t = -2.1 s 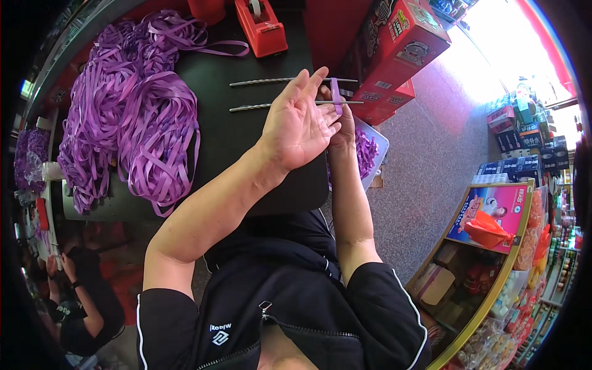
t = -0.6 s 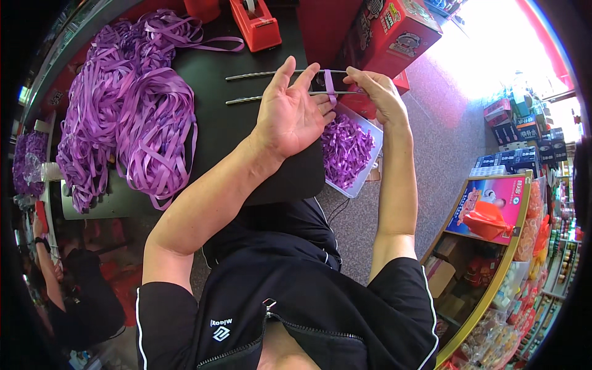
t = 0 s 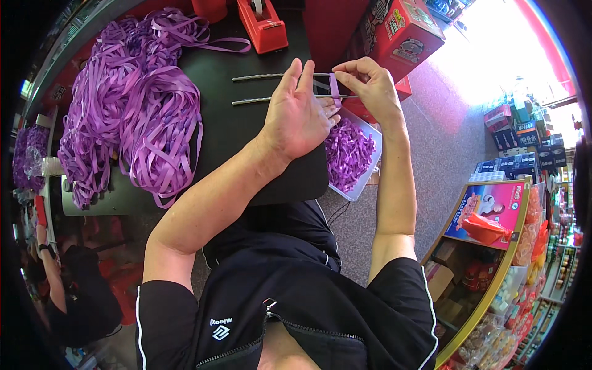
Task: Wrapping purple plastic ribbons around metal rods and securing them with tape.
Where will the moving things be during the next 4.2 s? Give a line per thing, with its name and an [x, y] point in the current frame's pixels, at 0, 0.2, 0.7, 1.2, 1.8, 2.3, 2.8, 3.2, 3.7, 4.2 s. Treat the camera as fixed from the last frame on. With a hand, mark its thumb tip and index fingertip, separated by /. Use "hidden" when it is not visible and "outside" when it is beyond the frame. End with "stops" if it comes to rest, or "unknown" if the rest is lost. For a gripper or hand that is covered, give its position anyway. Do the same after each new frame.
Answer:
right hand: [338, 76]/[338, 70] [326, 83]/[328, 75] [320, 77]/[321, 73] [327, 89]/[331, 77] [327, 89]/[331, 75] [331, 83]/[335, 78] [329, 88]/[334, 79] [327, 89]/[333, 83] [336, 77]/[337, 78] [328, 89]/[334, 84]

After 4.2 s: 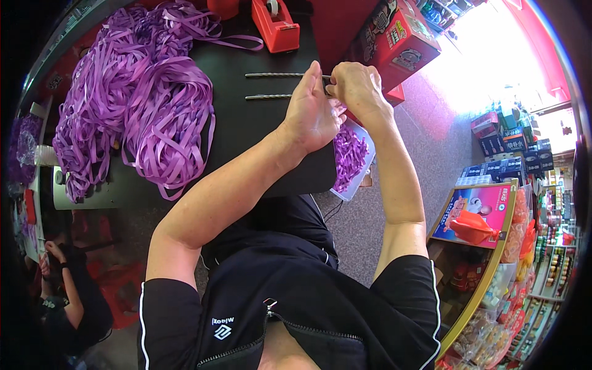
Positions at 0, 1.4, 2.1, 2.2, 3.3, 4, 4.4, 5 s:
left hand: [314, 62]/[325, 70] [312, 62]/[327, 73] [308, 62]/[318, 72] [307, 63]/[318, 73] [306, 64]/[345, 88] [307, 63]/[347, 86] [307, 64]/[346, 90] [304, 62]/[338, 82]
right hand: [334, 91]/[340, 87] [361, 77]/[363, 75] [328, 79]/[330, 79] [327, 80]/[329, 80] [349, 78]/[343, 77] [349, 82]/[352, 86] [351, 78]/[353, 78] [344, 96]/[346, 94]

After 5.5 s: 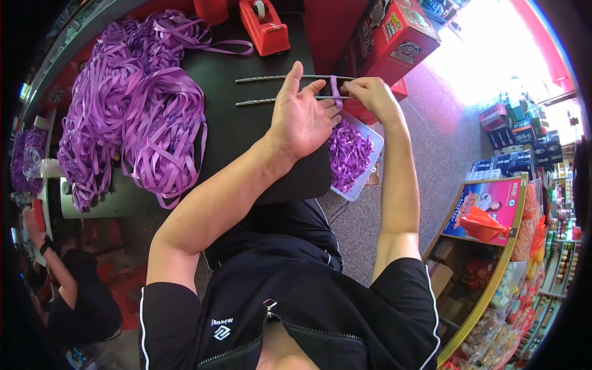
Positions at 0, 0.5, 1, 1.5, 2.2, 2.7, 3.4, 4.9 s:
right hand: [344, 88]/[345, 92] [343, 79]/[335, 89] [342, 80]/[339, 92] [331, 91]/[334, 80] [327, 86]/[332, 81] [339, 73]/[345, 71] [331, 88]/[336, 79] [336, 81]/[336, 93]

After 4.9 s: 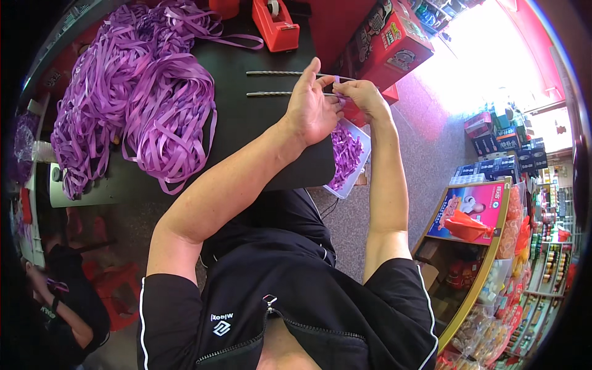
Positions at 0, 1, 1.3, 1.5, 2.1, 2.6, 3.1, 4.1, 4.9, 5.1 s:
purple plastic ribbon: [338, 88] [332, 92] [335, 94] [336, 94] [346, 97] hidden hidden hidden hidden hidden
purple plastic ribbon: hidden hidden hidden hidden hidden hidden hidden [179, 131] [218, 224] [244, 229]
left hand: [317, 59]/[338, 78] [328, 83]/[324, 59] [331, 81]/[325, 57] [328, 81]/[323, 57] [306, 85]/[309, 66] [329, 83]/[343, 61] [341, 245]/[344, 239] [231, 221]/[229, 210] [218, 242]/[235, 226] [267, 251]/[276, 233]
right hand: [338, 82]/[336, 93] [341, 74]/[333, 85] [337, 89]/[332, 98] [341, 87]/[336, 96] [341, 82]/[337, 82] [368, 106]/[365, 107] [396, 140]/[393, 134] [190, 138]/[197, 128] [281, 273]/[274, 269] [316, 275]/[304, 269]

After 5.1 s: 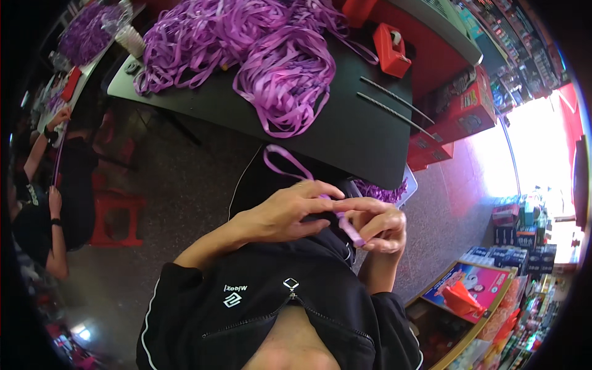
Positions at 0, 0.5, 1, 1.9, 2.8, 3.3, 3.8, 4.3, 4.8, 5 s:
purple plastic ribbon: [319, 192] [382, 206] [452, 184] [414, 115] [413, 118] [411, 118] [408, 119] [394, 137] [388, 141] [387, 141]
left hand: [324, 223]/[341, 209] [395, 191]/[402, 184] [452, 176]/[457, 172] [418, 110]/[417, 106] [419, 111]/[421, 108] [415, 110]/[413, 109] [413, 110]/[412, 109] [414, 110]/[411, 106] stops
right hand: [370, 252]/[361, 244] [411, 214]/[399, 201] [446, 189]/[438, 183] [411, 120]/[401, 118] [411, 122]/[404, 119] [410, 125]/[404, 120] [403, 125]/[401, 117] [374, 167]/[373, 164] [364, 174]/[366, 175] [363, 182]/[366, 179]

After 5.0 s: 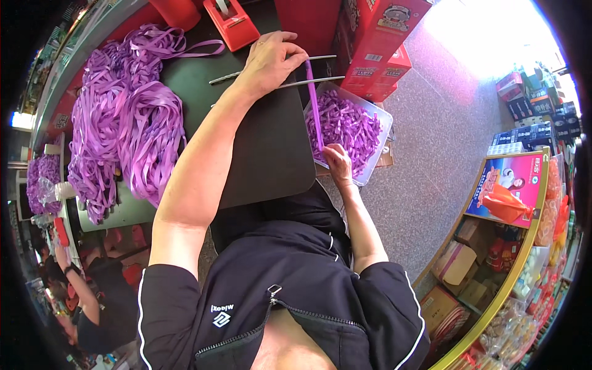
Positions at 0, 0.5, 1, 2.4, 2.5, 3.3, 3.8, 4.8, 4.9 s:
purple plastic ribbon: [314, 104] [331, 121] [340, 142] [335, 79] [339, 79] [326, 96] [318, 49] [319, 71] [319, 71]
left hand: [303, 56]/[299, 53] [311, 54]/[310, 54] [310, 56]/[308, 56] [305, 67]/[312, 60] [304, 66]/[311, 59] [304, 65]/[313, 57] [304, 66]/[312, 57] [301, 49]/[307, 39] [300, 49]/[305, 40]
right hand: [324, 154]/[324, 148] [348, 196]/[348, 190] [357, 249]/[360, 234] [320, 64]/[314, 56] [321, 74]/[315, 66] [374, 147]/[348, 138] [327, 9]/[312, 19] [342, 65]/[328, 88] [341, 65]/[328, 89]

